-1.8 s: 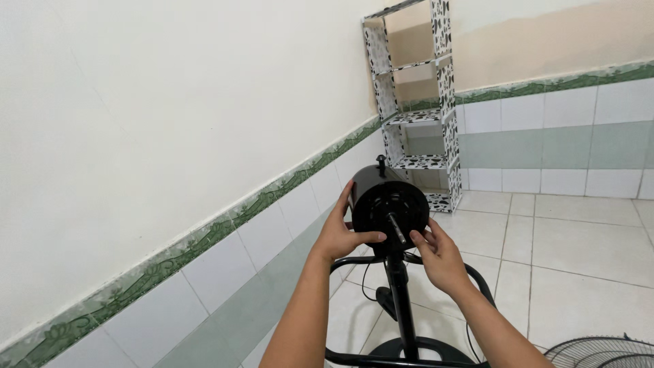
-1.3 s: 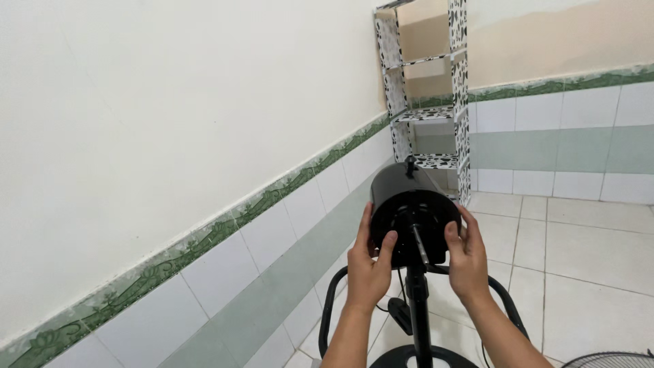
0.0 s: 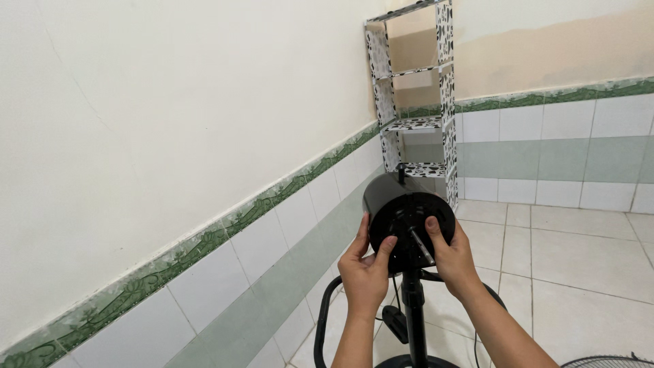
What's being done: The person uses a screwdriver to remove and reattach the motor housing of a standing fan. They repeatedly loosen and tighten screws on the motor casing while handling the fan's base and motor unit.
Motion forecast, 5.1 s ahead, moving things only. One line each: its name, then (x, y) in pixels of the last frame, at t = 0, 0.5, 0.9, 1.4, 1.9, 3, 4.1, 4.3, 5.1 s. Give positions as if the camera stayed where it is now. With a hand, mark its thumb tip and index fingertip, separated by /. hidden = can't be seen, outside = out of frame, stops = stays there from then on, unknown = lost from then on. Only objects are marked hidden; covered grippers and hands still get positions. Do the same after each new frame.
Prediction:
black fan motor housing: (409, 222) (408, 221) (405, 219) (408, 220) (407, 217) (405, 220) (404, 251) (406, 252) (425, 212)
left hand: (391, 238)/(368, 213) (396, 237)/(356, 213) (417, 255)/(353, 204) (415, 251)/(359, 200) (414, 250)/(359, 200) (405, 246)/(361, 203) (399, 243)/(394, 238) (394, 237)/(391, 234) (425, 235)/(376, 190)
right hand: (430, 217)/(424, 212) (432, 215)/(423, 214) (427, 216)/(427, 205) (430, 218)/(425, 212) (428, 216)/(425, 208) (424, 217)/(427, 200) outside outside (554, 361)/(563, 360)

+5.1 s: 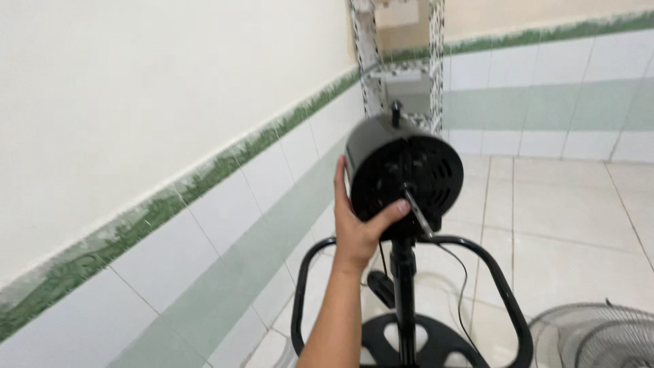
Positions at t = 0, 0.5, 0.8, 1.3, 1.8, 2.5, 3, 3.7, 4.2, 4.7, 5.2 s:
black fan motor housing: (404, 179) (403, 184) (402, 186) (400, 188) stops
small screw: hidden (439, 197) (410, 193) (412, 188) (411, 191) (407, 187) (409, 191) (409, 191) (411, 191) hidden hidden
left hand: (404, 207)/(345, 154) (404, 217)/(348, 163) (403, 218)/(347, 165) (404, 222)/(346, 169) (407, 223)/(347, 170) (406, 226)/(344, 170) (410, 229)/(347, 173) (409, 229)/(345, 173) (409, 228)/(346, 173) (406, 229)/(345, 174) (404, 229)/(344, 171)
right hand: (531, 325)/(539, 323) (444, 206)/(446, 192) (421, 198)/(423, 185) (421, 197)/(421, 183) (418, 198)/(418, 182) (414, 199)/(413, 188) (414, 198)/(418, 183) (416, 203)/(416, 195) (417, 196)/(419, 192) (415, 194)/(455, 144) (412, 195)/(425, 139)

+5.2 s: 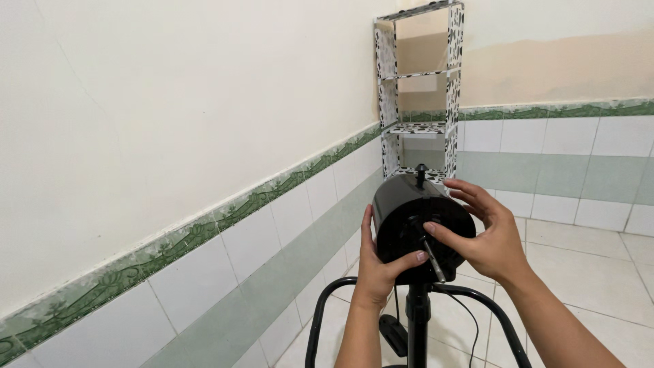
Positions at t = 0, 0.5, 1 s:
right hand: (431, 229)/(445, 183) (429, 227)/(430, 188) (429, 228)/(433, 189)

